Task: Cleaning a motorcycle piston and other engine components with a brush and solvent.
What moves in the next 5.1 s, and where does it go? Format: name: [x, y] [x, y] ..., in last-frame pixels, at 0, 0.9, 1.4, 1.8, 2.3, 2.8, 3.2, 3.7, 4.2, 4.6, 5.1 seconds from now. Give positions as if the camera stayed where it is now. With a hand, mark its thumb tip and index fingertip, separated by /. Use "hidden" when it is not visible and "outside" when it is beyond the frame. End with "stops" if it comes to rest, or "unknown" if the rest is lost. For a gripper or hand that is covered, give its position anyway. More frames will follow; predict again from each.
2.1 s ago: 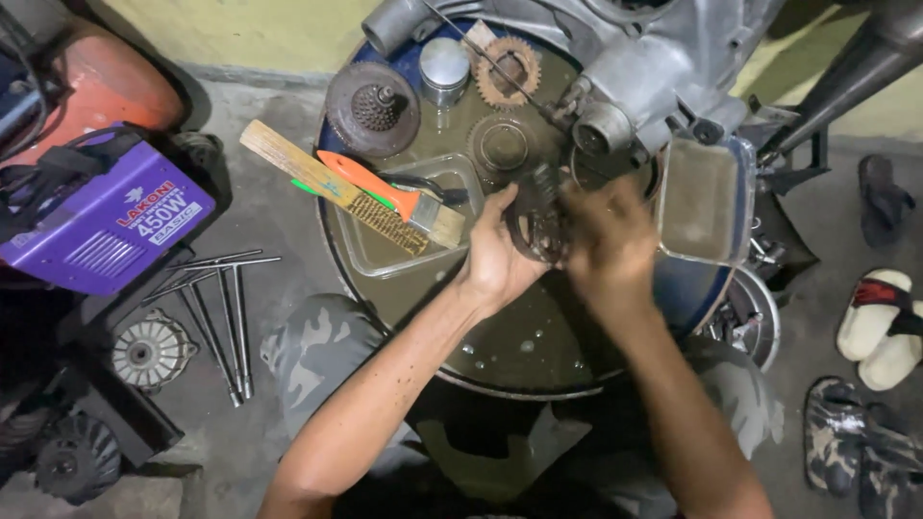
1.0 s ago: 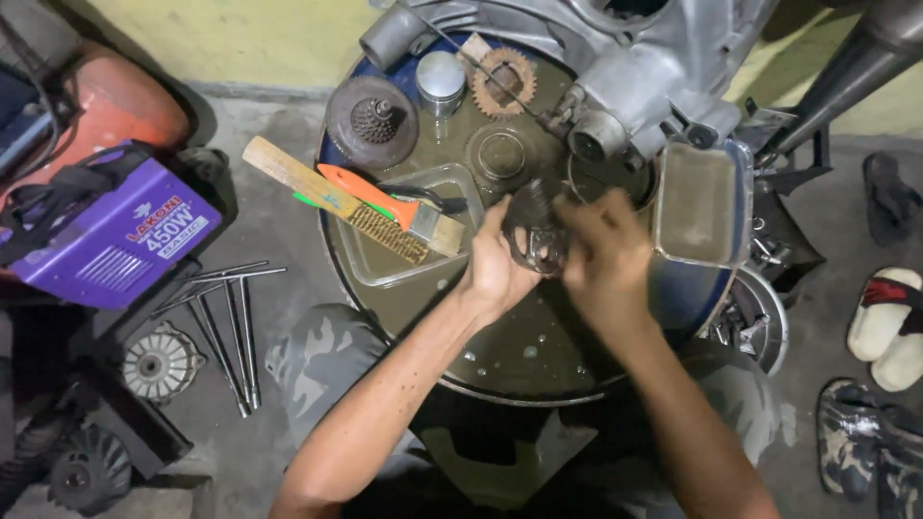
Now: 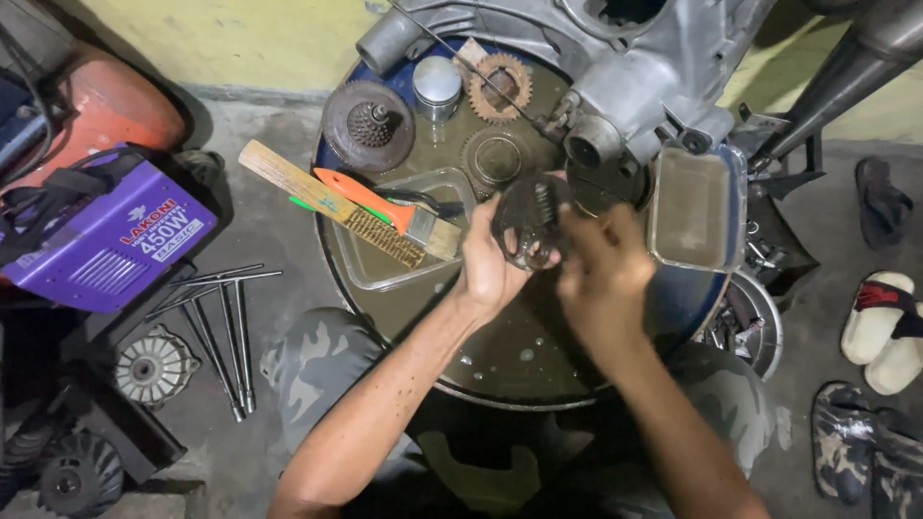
dark round metal engine part: [528, 225] [508, 211] [521, 223] [512, 220] [520, 224] [530, 228] [524, 221] [512, 217] [504, 214] [513, 219] [511, 221]
small black brush: [554, 211] [626, 195] [569, 210] [589, 250] [582, 211] [589, 221] [564, 245] [572, 254] [571, 244] [559, 254] [564, 240]
left hand: [500, 176]/[552, 184] [472, 173]/[529, 173] [490, 179]/[542, 182] [490, 190]/[539, 178] [500, 194]/[546, 182] [503, 191]/[545, 194] [498, 184]/[542, 177] [483, 186]/[537, 166] [469, 183]/[527, 162] [487, 190]/[541, 171] [484, 190]/[534, 171]
right hand: [582, 239]/[560, 221] [639, 206]/[635, 187] [566, 233]/[559, 236] [597, 255]/[580, 245] [600, 224]/[590, 218] [577, 231]/[566, 233] [533, 252]/[516, 254] [543, 259]/[543, 270] [550, 245]/[551, 256] [526, 257]/[526, 263] [548, 243]/[548, 254]

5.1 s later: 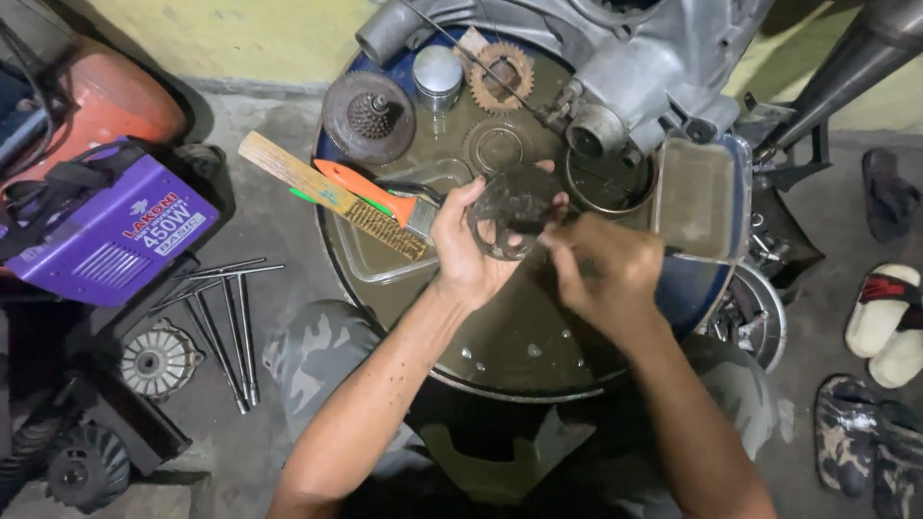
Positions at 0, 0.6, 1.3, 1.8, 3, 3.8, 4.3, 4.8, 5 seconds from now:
dark round metal engine part: [512, 212] [509, 217] [506, 219] [498, 219] stops
small black brush: [565, 231] [583, 221] [573, 226] [577, 222] [556, 228] [537, 224] [553, 223] [550, 231] [546, 229]
left hand: [484, 182]/[534, 162] [477, 192]/[524, 167] [471, 204]/[517, 170] [463, 204]/[512, 167] [461, 197]/[513, 160] [462, 202]/[514, 160] [475, 194]/[512, 169] [475, 196]/[518, 167] [475, 192]/[521, 165]
right hand: [549, 234]/[549, 245] [556, 224]/[567, 239] [535, 237]/[550, 255] [553, 229]/[558, 239] [545, 229]/[536, 243] [545, 237]/[539, 241] [552, 229]/[535, 235] [547, 234]/[528, 243] [546, 234]/[530, 247]

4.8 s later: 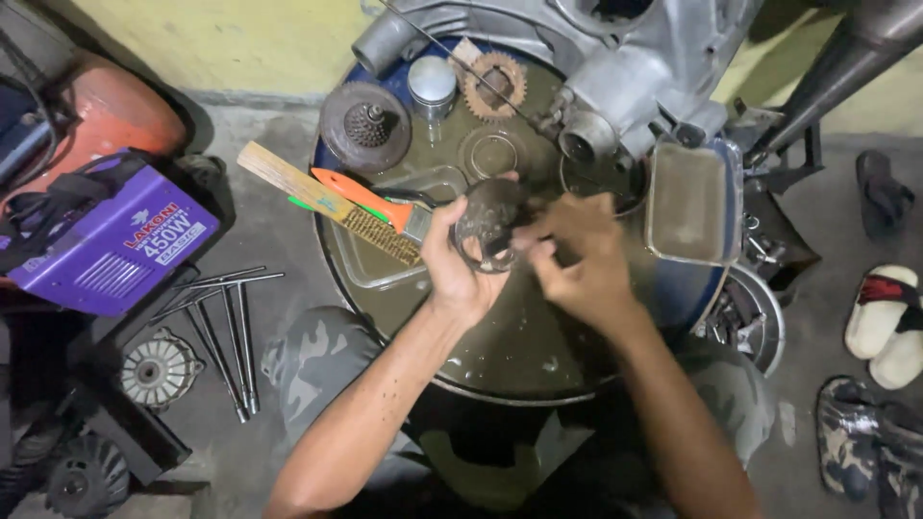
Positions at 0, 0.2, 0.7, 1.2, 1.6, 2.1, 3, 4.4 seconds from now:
small black brush: [542, 235] [538, 233] [559, 223] [536, 242] [525, 250] [526, 238] [523, 247] [528, 253]
left hand: [469, 202]/[511, 173] [469, 198]/[514, 171] [468, 202]/[509, 176] [465, 208]/[513, 177] [466, 216]/[515, 189] [462, 206]/[506, 183] [466, 212]/[515, 183] [458, 218]/[509, 182]
right hand: [539, 238]/[521, 247] [538, 238]/[523, 251] [554, 230]/[541, 238] [510, 245]/[521, 257] [503, 252]/[506, 264] [508, 240]/[518, 256] [507, 251]/[510, 262] [505, 265]/[510, 278]

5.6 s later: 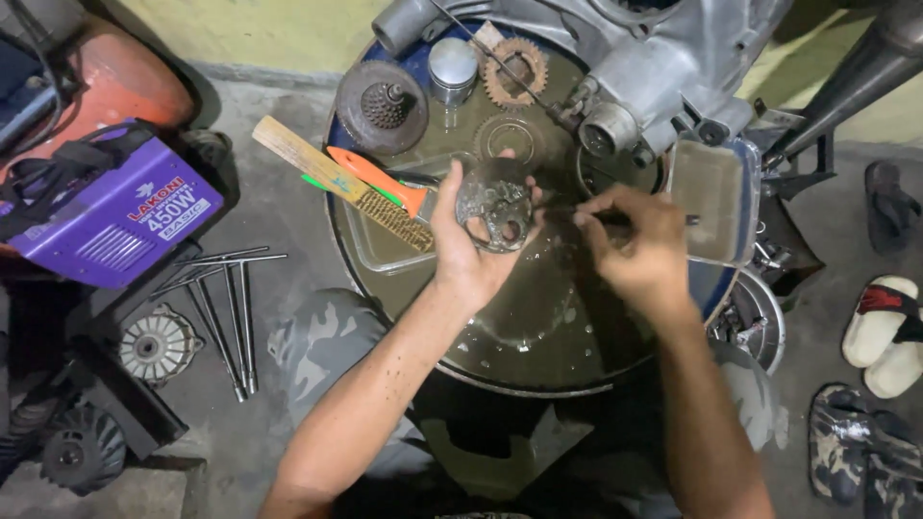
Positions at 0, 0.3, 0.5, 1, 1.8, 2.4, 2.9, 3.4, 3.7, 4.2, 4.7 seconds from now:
dark round metal engine part: [496, 205] [514, 214] [514, 218] [514, 219] [515, 229] [507, 231] [517, 234] [510, 231] [517, 232] [511, 235] [513, 238]
small black brush: [613, 219] [594, 207] [568, 223] [559, 227] [605, 216] [559, 236] [606, 224] [549, 240] [547, 247] [590, 229] [621, 216]
left hand: [459, 164]/[510, 154] [488, 182]/[526, 163] [486, 192]/[531, 168] [493, 179]/[537, 169] [496, 184]/[542, 178] [491, 188]/[538, 181] [506, 189]/[550, 182] [494, 192]/[537, 183] [499, 187]/[552, 181] [500, 195]/[543, 186] [495, 199]/[541, 188]
right hand: [581, 220]/[581, 220] [569, 208]/[567, 216] [550, 233]/[542, 243] [539, 232]/[531, 238] [566, 225]/[573, 228] [526, 241]/[536, 253] [567, 228]/[579, 247] [521, 244]/[542, 265] [511, 251]/[534, 272] [550, 240]/[567, 255] [579, 222]/[596, 237]

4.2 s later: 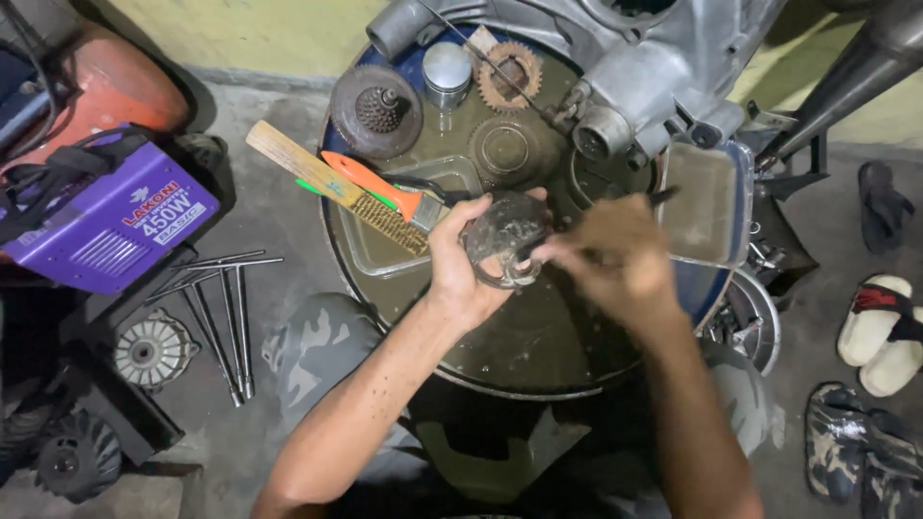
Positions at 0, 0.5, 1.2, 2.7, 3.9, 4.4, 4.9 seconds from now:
dark round metal engine part: [505, 239] [506, 242] [511, 239] [514, 256] [510, 239] [519, 249] [529, 254]
small black brush: [583, 234] [613, 220] [598, 229] [615, 230] [573, 231] [557, 245] [588, 227]
left hand: [493, 199]/[536, 189] [488, 203]/[534, 192] [495, 203]/[544, 189] [496, 208]/[545, 200] [504, 193]/[532, 194] [520, 209]/[542, 217] [540, 205]/[549, 221]
right hand: [542, 244]/[559, 260] [572, 226]/[588, 241] [560, 244]/[573, 253] [581, 248]/[600, 251] [540, 244]/[536, 246] [528, 256]/[521, 264] [551, 234]/[550, 246]

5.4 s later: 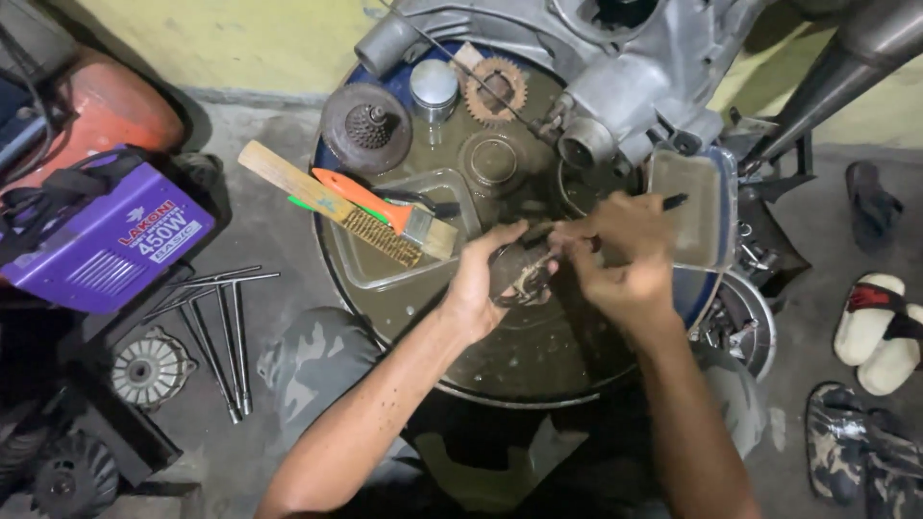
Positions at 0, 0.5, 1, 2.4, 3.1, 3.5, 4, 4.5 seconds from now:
dark round metal engine part: [522, 265] [512, 264] [504, 267] [522, 266] [524, 264] [531, 263] [529, 263] [509, 244]
small black brush: [594, 225] [575, 229] [537, 252] [565, 248] [594, 231] [594, 225] [606, 223] [606, 235]
left hand: [526, 219]/[551, 237] [521, 212]/[543, 229] [520, 215]/[537, 229] [526, 215]/[558, 241] [516, 209]/[556, 258] [515, 214]/[563, 247] [521, 220]/[556, 244] [498, 207]/[543, 208]
right hand: [564, 230]/[560, 234] [546, 240]/[548, 245] [517, 264]/[515, 271] [528, 272]/[532, 282] [552, 242]/[560, 254] [556, 227]/[567, 240] [569, 231]/[582, 237] [589, 232]/[583, 229]

